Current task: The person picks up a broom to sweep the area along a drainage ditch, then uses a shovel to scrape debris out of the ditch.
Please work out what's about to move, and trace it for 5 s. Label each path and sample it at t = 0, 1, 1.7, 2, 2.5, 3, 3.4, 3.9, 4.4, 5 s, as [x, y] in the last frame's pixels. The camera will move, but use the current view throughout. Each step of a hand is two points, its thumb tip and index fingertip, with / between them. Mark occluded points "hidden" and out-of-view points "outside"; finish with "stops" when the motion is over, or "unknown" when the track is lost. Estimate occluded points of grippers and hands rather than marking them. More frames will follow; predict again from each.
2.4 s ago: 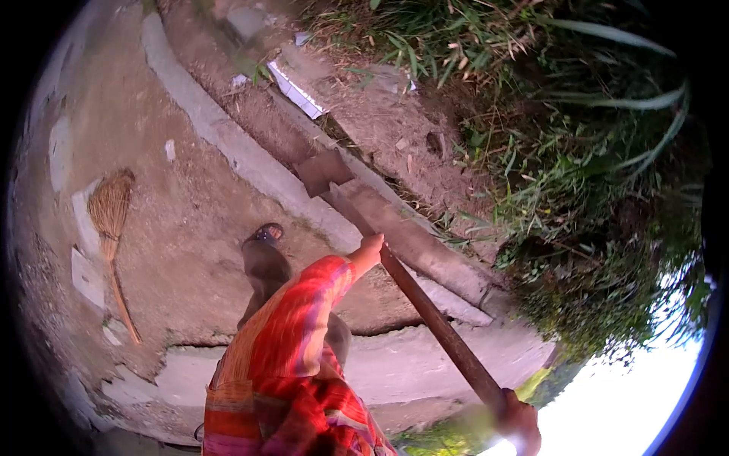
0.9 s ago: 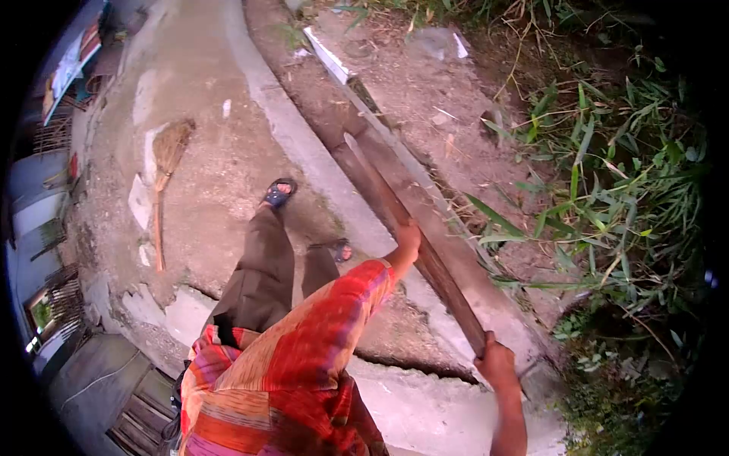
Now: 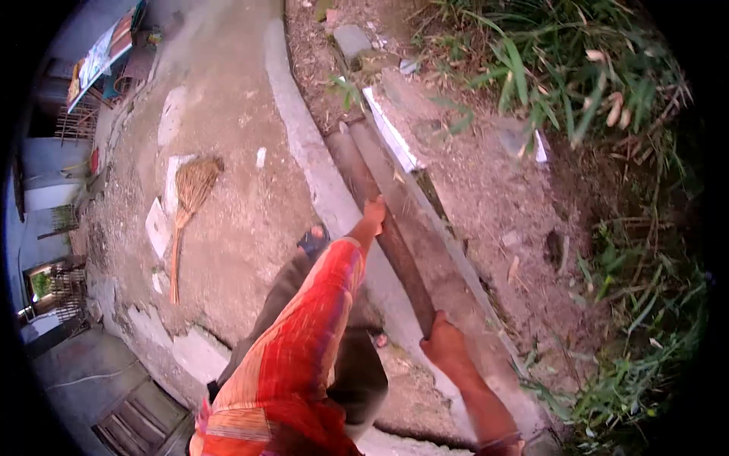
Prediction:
long wooden-handled shovel: [382, 222] [304, 197] [220, 377] [205, 439] outside outside outside [159, 434] [55, 331] [112, 234]
left hand: [385, 200]/[381, 202] [309, 177]/[310, 183] [238, 345]/[232, 346] [221, 424]/[215, 423] outside outside outside [182, 410]/[184, 409] [131, 290]/[132, 297] [256, 184]/[257, 198]
right hand: [429, 340]/[443, 322] [348, 376]/[362, 360] outside [163, 449]/[167, 451] [142, 447]/[146, 448] outside outside outside unknown

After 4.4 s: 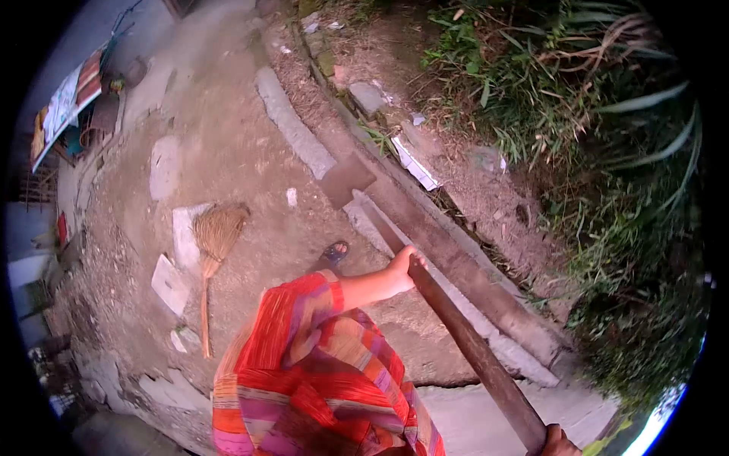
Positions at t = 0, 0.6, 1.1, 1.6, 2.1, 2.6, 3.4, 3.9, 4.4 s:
long wooden-handled shovel: [421, 277] [456, 210] [482, 222] [468, 236] [461, 213] [394, 161] [317, 116] [308, 94] [317, 150]
left hand: [417, 250]/[416, 255] [441, 198]/[443, 203] [471, 218]/[473, 222] [464, 234]/[463, 239] [461, 212]/[459, 218] [387, 159]/[389, 166] [319, 109]/[316, 109] [313, 90]/[310, 92] [316, 140]/[315, 143]
right hand: [546, 439]/[544, 436] [559, 288]/[558, 276] [584, 276]/[583, 260] [557, 300]/[558, 286] [547, 263]/[546, 249] [458, 211]/[461, 200] [339, 168]/[346, 161] [339, 164]/[346, 156] [357, 265]/[365, 255]

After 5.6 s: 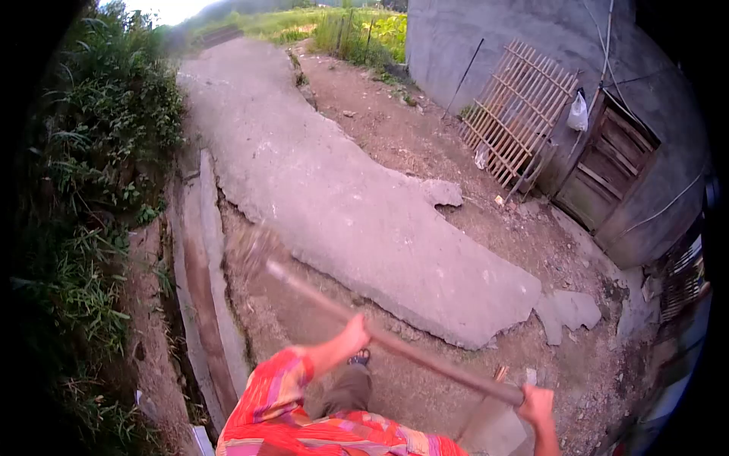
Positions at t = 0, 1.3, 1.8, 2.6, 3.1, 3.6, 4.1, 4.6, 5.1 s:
long wooden-handled shovel: [376, 335] [374, 438] [355, 451] outside outside outside outside outside outside
left hand: [366, 315]/[370, 317] [311, 439]/[319, 438] [290, 455]/[291, 453] outside outside outside outside outside outside
right hand: [520, 404]/[526, 396] [493, 394]/[494, 392] [473, 386]/[472, 384] [333, 411]/[325, 410] outside/[210, 454] outside outside unknown

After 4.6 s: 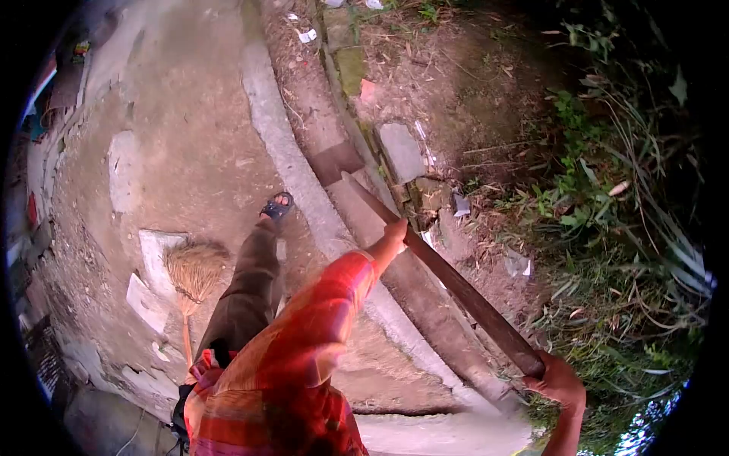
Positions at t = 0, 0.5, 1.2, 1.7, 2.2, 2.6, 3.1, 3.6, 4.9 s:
long wooden-handled shovel: [415, 242] [373, 218] [312, 100] [295, 100] [296, 65] [282, 48] [279, 40] [243, 77] [165, 316]
left hand: [404, 219]/[405, 222] [367, 199]/[366, 204] [326, 108]/[327, 117] [321, 125]/[317, 131] [310, 82]/[305, 89] [286, 52]/[285, 56] [288, 49]/[285, 50] [253, 91]/[250, 94] [216, 274]/[206, 273]
right hand: [522, 382]/[528, 363] [440, 346]/[449, 331] [340, 190]/[354, 187] [317, 192]/[332, 189] [305, 126]/[320, 123] [288, 114]/[296, 109] [285, 127]/[294, 123] [237, 227]/[249, 218] [99, 371]/[107, 368]

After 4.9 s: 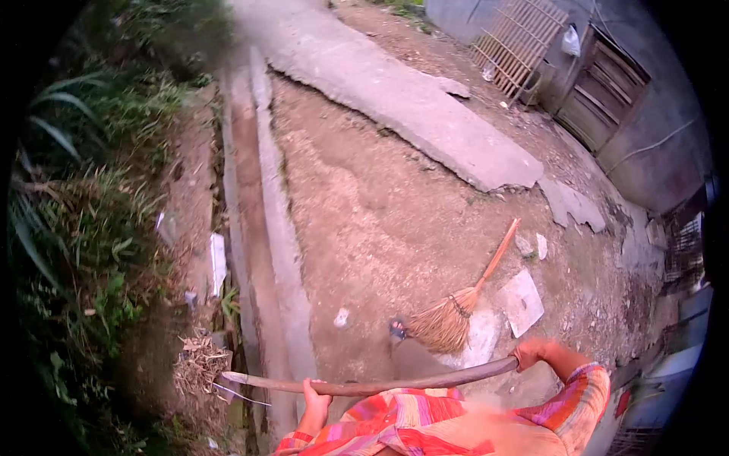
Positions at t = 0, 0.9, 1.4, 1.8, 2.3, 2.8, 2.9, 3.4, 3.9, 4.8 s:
long wooden-handled shovel: [347, 389] [430, 173] [434, 36] [435, 129] [415, 160] [330, 262] [337, 250] [366, 289] [372, 364] outside
left hand: [306, 378]/[311, 383] [403, 171]/[404, 172] [411, 37]/[406, 40] [406, 137]/[409, 139] [377, 189]/[381, 191] [325, 266]/[329, 267] [328, 278]/[332, 277] [376, 327]/[376, 322] [371, 377]/[373, 373] outside
right hand: [520, 370]/[513, 362] [562, 223]/[561, 227] [501, 65]/[500, 70] [548, 162]/[550, 170] [534, 104]/[526, 104] [391, 48]/[381, 56] [376, 39]/[363, 49] [266, 66]/[254, 85] [260, 132]/[246, 153] outside

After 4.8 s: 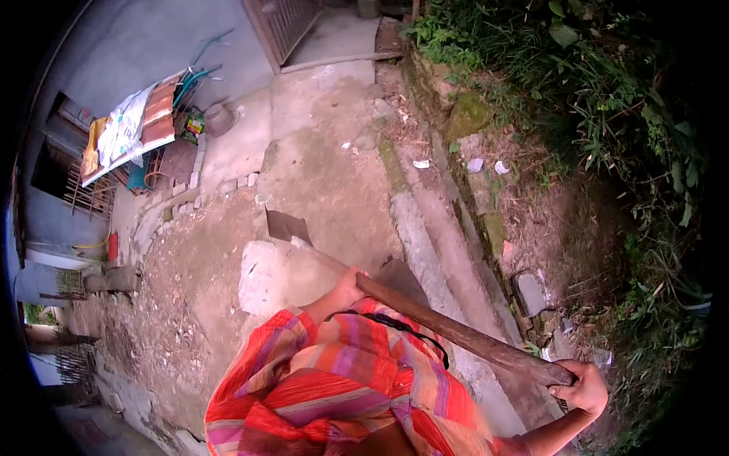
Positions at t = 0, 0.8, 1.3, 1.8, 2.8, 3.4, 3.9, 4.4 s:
long wooden-handled shovel: [376, 291] [414, 180] [414, 151] [410, 109] [416, 119] [423, 123] [429, 138] [465, 198]
left hand: [357, 266]/[360, 271] [396, 171]/[400, 177] [410, 165]/[408, 167] [404, 128]/[408, 128] [409, 133]/[407, 135] [421, 134]/[419, 136] [429, 144]/[429, 147] [476, 213]/[475, 217]
right hand: [549, 393]/[557, 369] [563, 275]/[564, 268] [523, 225]/[520, 230] [471, 107]/[470, 116] [464, 130]/[464, 133] [448, 132]/[453, 140] [470, 169]/[479, 178] [552, 228]/[561, 226]

